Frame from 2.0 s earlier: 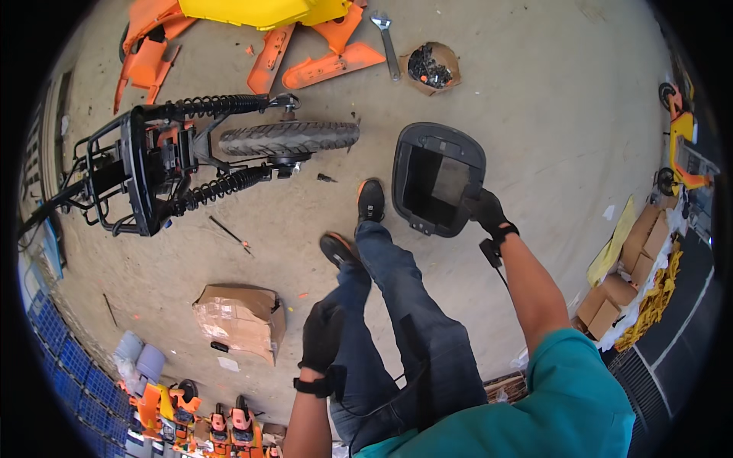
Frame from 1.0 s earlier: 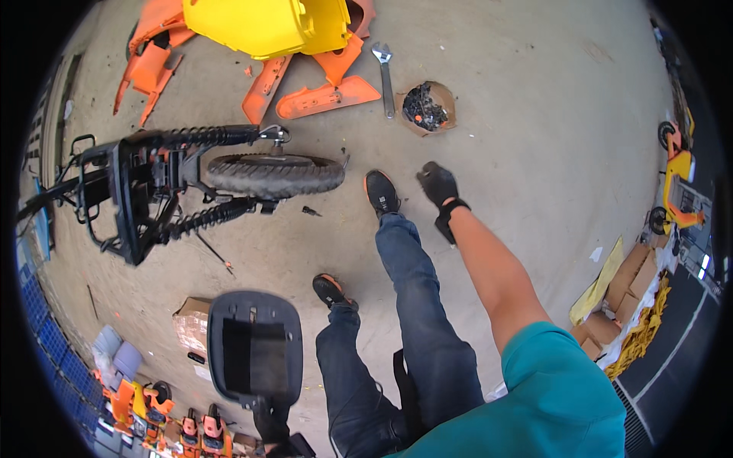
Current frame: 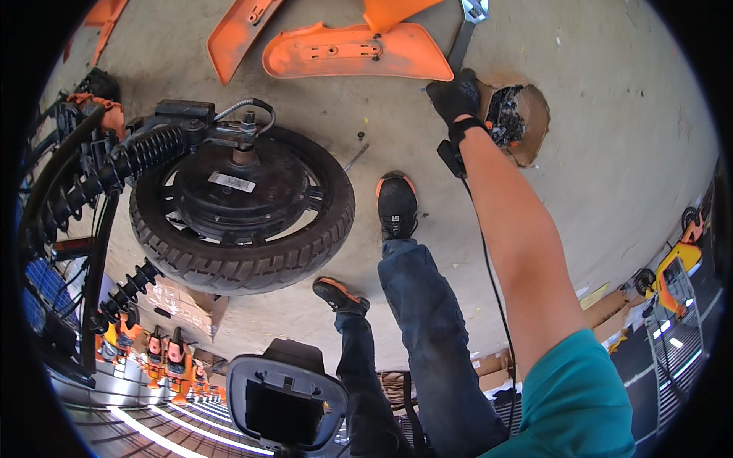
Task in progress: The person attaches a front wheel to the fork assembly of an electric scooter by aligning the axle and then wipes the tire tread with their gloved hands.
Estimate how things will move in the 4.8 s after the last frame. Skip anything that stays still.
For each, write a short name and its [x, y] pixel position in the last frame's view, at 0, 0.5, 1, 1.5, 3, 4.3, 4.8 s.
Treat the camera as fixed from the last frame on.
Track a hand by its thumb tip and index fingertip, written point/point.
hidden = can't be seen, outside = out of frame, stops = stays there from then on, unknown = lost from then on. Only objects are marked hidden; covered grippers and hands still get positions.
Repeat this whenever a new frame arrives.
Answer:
black plastic storage bin: [286, 401] [284, 386] [280, 364] [289, 362] [274, 386] [154, 355] [84, 311]
adjustable wrench: [464, 40] [573, 71] [561, 127] [556, 125] [449, 424] hidden [41, 280]
small cardboard box of screws: [512, 121] [512, 121] [512, 121] [509, 119] [384, 403] [63, 324] [56, 281]
left hand: [299, 457]/[292, 446] [290, 440]/[288, 437] [280, 432]/[272, 420] [294, 433]/[289, 419] [287, 399]/[292, 392] [167, 374]/[171, 367] [102, 336]/[98, 333]
right hand: [441, 78]/[454, 72] [547, 109]/[555, 117] [523, 153]/[533, 158] [527, 151]/[529, 156] [457, 387]/[455, 383] [63, 327]/[63, 322] [87, 290]/[81, 279]

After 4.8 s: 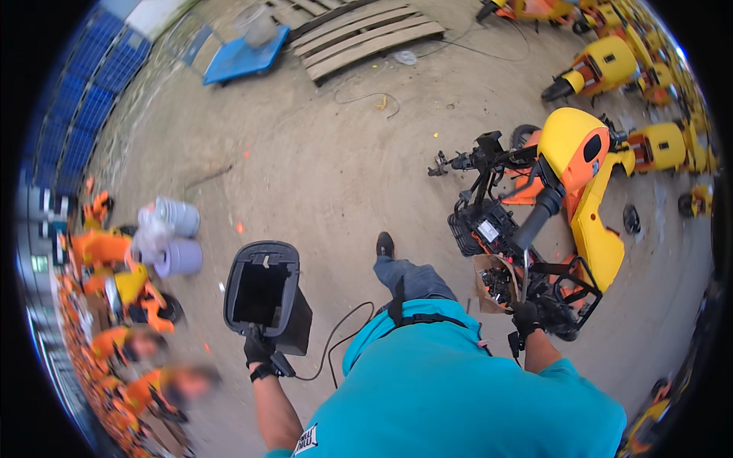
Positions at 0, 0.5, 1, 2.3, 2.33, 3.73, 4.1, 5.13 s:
black plastic storage bin: [265, 292] [235, 168] [300, 84] [434, 86] [433, 86] [387, 116] [397, 114] [393, 110]
adjustable wrench: [526, 278] [467, 281] [395, 295] [332, 206] [330, 201] hidden hidden [398, 172]
small cardboard box of screws: [496, 284] [434, 275] [374, 267] [350, 192] [349, 187] hidden hidden [382, 179]
left hand: [269, 338]/[252, 326] [213, 184]/[218, 184] [269, 83]/[273, 88] [436, 61]/[429, 61] [439, 64]/[430, 63] [416, 107]/[416, 108] [411, 111]/[412, 119] [424, 138]/[429, 139]
right hand: [507, 312]/[507, 304] [440, 305]/[437, 304] [358, 291]/[359, 290] [325, 182]/[325, 178] [325, 178]/[325, 175] [364, 175]/[361, 174] [372, 170]/[370, 168] [390, 162]/[386, 164]

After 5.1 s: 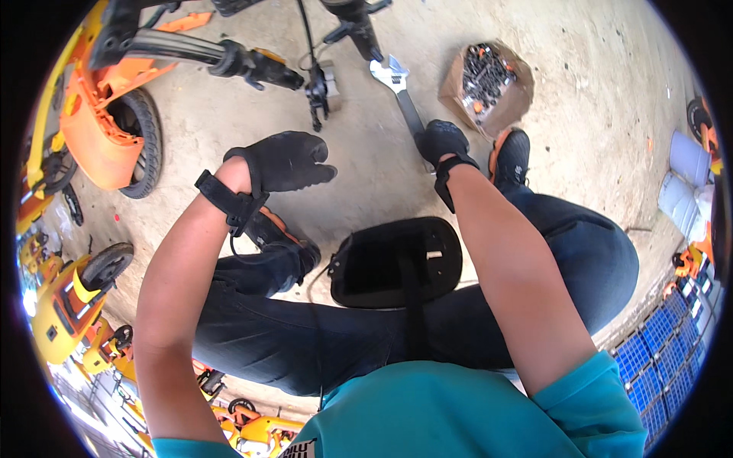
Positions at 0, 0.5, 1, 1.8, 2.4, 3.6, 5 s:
adjustable wrench: [407, 109] [404, 126] stops
round drum brake plate with cable: [323, 92] [316, 95] [320, 92] [320, 92] [320, 92] [320, 92] [350, 127]
black scooter front fork: [269, 34] [269, 34] [269, 34] [269, 34] outside outside outside
left hand: [335, 175]/[319, 168] [292, 125]/[281, 112] [186, 119]/[182, 123] [167, 9]/outside outside [174, 22]/outside [139, 22]/[149, 5]
right hand: [421, 136]/[428, 134] [420, 93]/[416, 87] [630, 37]/[628, 49] unknown

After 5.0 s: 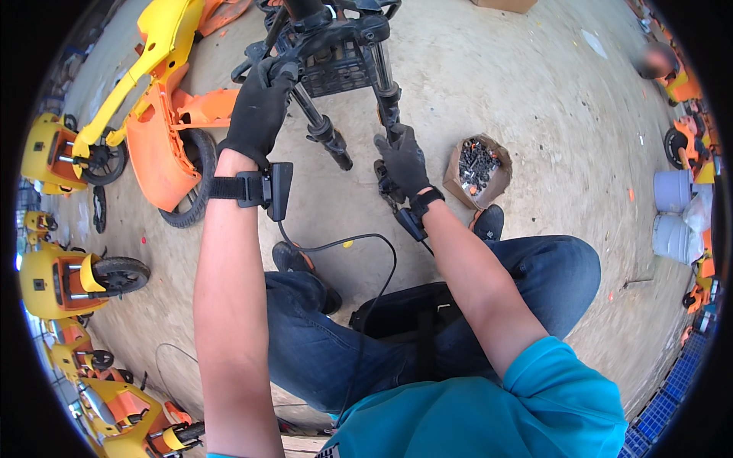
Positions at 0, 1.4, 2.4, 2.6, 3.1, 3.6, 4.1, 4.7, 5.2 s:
round drum brake plate with cable: [389, 181] [368, 158] stops
right hand: [376, 139]/[394, 132] [395, 127]/[389, 106] [377, 128]/[383, 103] [370, 127]/[382, 110] [365, 119]/[384, 112] [378, 121]/[387, 105] [367, 122]/[383, 114] [382, 122]/[389, 109] [384, 124]/[390, 110]

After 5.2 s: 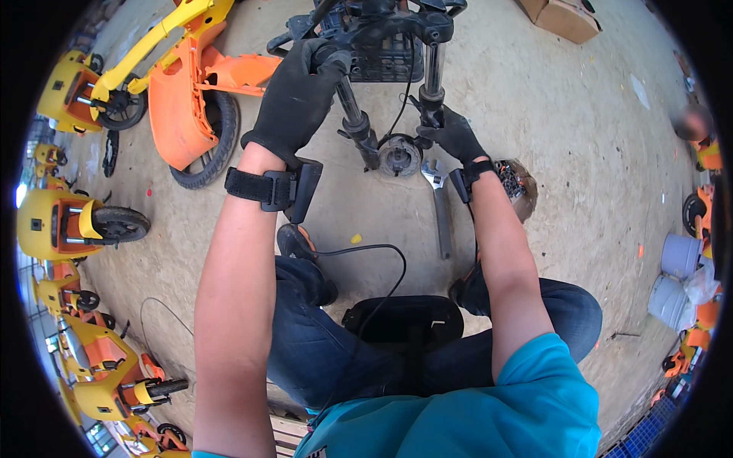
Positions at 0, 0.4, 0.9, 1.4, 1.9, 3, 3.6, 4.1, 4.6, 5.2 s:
left hand: [337, 65]/[339, 52] [338, 64]/[340, 54] [347, 58]/[340, 58] [348, 56]/[339, 54] [346, 58]/[340, 56] [343, 57]/[342, 61] [354, 52]/[356, 53] [341, 53]/[341, 59] [334, 60]/[335, 43] [329, 54]/[333, 46]
right hand: [420, 129]/[428, 115] [416, 125]/[435, 117] [420, 134]/[435, 124] [422, 160]/[434, 159] [396, 168]/[401, 157] [406, 162]/[413, 154] [400, 168]/[405, 165] [402, 173]/[430, 164] [396, 182]/[419, 166] [386, 178]/[408, 160]

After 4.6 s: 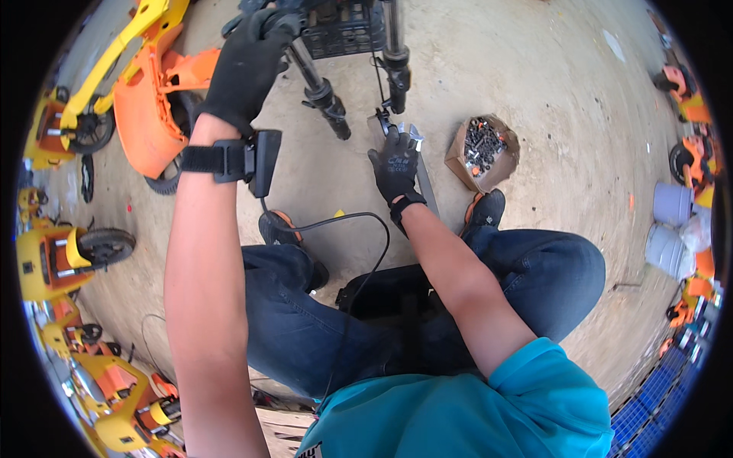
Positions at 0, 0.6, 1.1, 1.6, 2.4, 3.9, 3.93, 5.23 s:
round drum brake plate with cable: [384, 126] [374, 121] [366, 123] [366, 123] [370, 127] [380, 129] stops
black scooter front fork: [347, 48] [334, 44] [328, 48] [330, 50] [334, 53] [322, 51] [323, 51] [301, 58]
left hand: [288, 31]/[288, 16] [281, 24]/[285, 18] [273, 27]/[277, 21] [276, 28]/[280, 20] [279, 30]/[284, 16] [264, 28]/[268, 19] [264, 28]/[268, 19] [377, 134]/[373, 139]
right hand: [371, 152]/[393, 132] [360, 149]/[381, 128] [370, 175]/[374, 171] [380, 147]/[403, 137] [367, 130]/[388, 119] [392, 124]/[385, 135] [392, 123]/[385, 135] [388, 119]/[381, 130]

